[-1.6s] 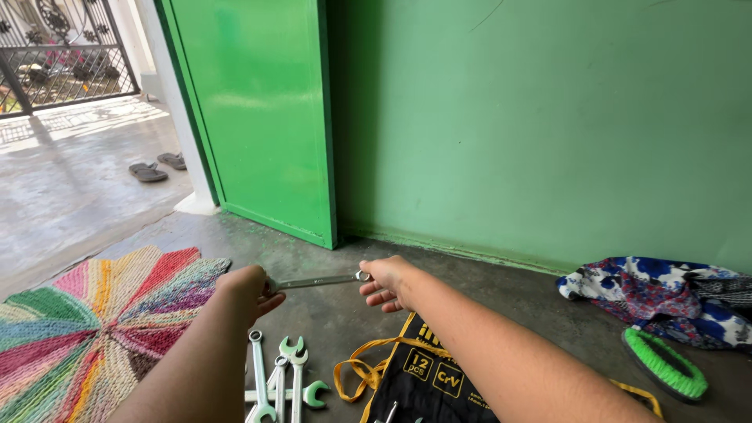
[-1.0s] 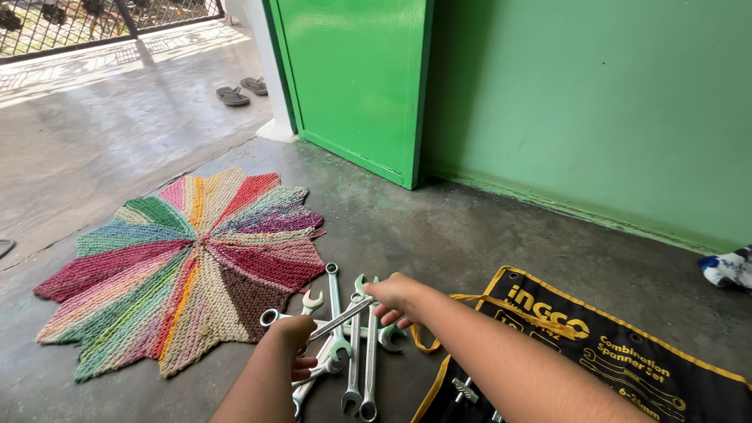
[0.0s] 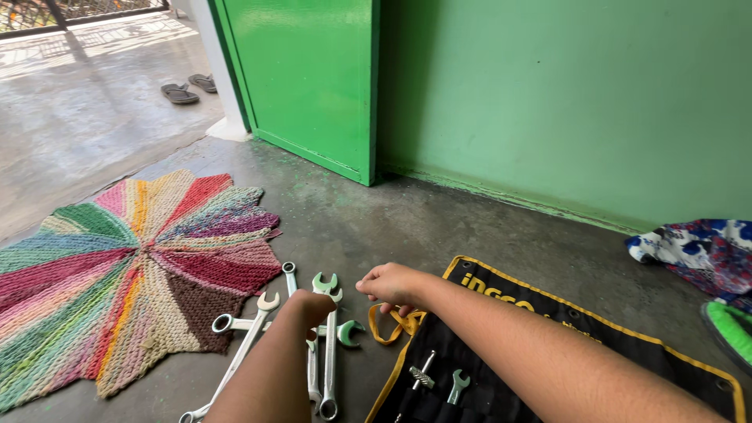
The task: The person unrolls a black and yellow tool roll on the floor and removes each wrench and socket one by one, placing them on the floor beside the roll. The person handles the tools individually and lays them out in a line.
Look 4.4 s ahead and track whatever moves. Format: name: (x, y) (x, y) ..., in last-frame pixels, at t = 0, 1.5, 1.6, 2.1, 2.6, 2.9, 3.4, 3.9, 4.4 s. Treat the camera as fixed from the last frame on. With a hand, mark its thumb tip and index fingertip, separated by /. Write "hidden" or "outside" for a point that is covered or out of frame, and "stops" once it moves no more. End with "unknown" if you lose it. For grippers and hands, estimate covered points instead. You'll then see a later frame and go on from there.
small silver combination wrench: (454, 397) (477, 373) (482, 370) (507, 323) (537, 260) (572, 201) (596, 130) (609, 133) (595, 137)
left hand: (332, 307)/(321, 315) (461, 348)/(451, 338) (461, 348)/(451, 337) (469, 346)/(462, 335) (477, 291)/(474, 280) (500, 201)/(495, 213) (510, 116)/(515, 134) (515, 118)/(509, 136) (508, 124)/(497, 141)
right hand: (358, 286)/(364, 289) (493, 364)/(483, 351) (500, 361)/(492, 349) (541, 318)/(543, 307) (575, 231)/(571, 238) (627, 185)/(624, 200) (645, 170)/(642, 152) (663, 171)/(673, 153) (644, 173)/(657, 161)

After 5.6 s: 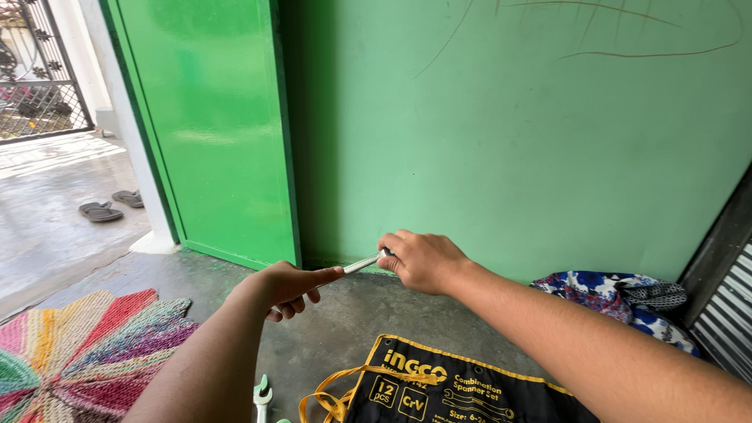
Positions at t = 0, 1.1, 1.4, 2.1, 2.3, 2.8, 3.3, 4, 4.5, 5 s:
small silver combination wrench: (353, 268) (287, 329) (317, 338) (475, 406) (457, 417) (456, 380) (388, 364) (411, 322) (358, 315) (346, 352)
black and yellow tool roll: (452, 397) (452, 397) (452, 397) (452, 397) outside (490, 415) (482, 400) (470, 408) stops
left hand: (345, 271)/(313, 306) (272, 336)/(277, 345) (304, 352)/(306, 353) outside/(456, 406) outside/(436, 409) outside/(439, 385) (392, 371)/(374, 371) (410, 333)/(406, 333) (369, 323)/(364, 325) (345, 332)/(334, 337)
right hand: (379, 259)/(386, 255) (316, 321)/(318, 303) (348, 329)/(349, 309) outside outside outside/(516, 395) outside/(535, 398) (454, 379)/(452, 314) (369, 356)/(394, 358) (357, 358)/(373, 356)

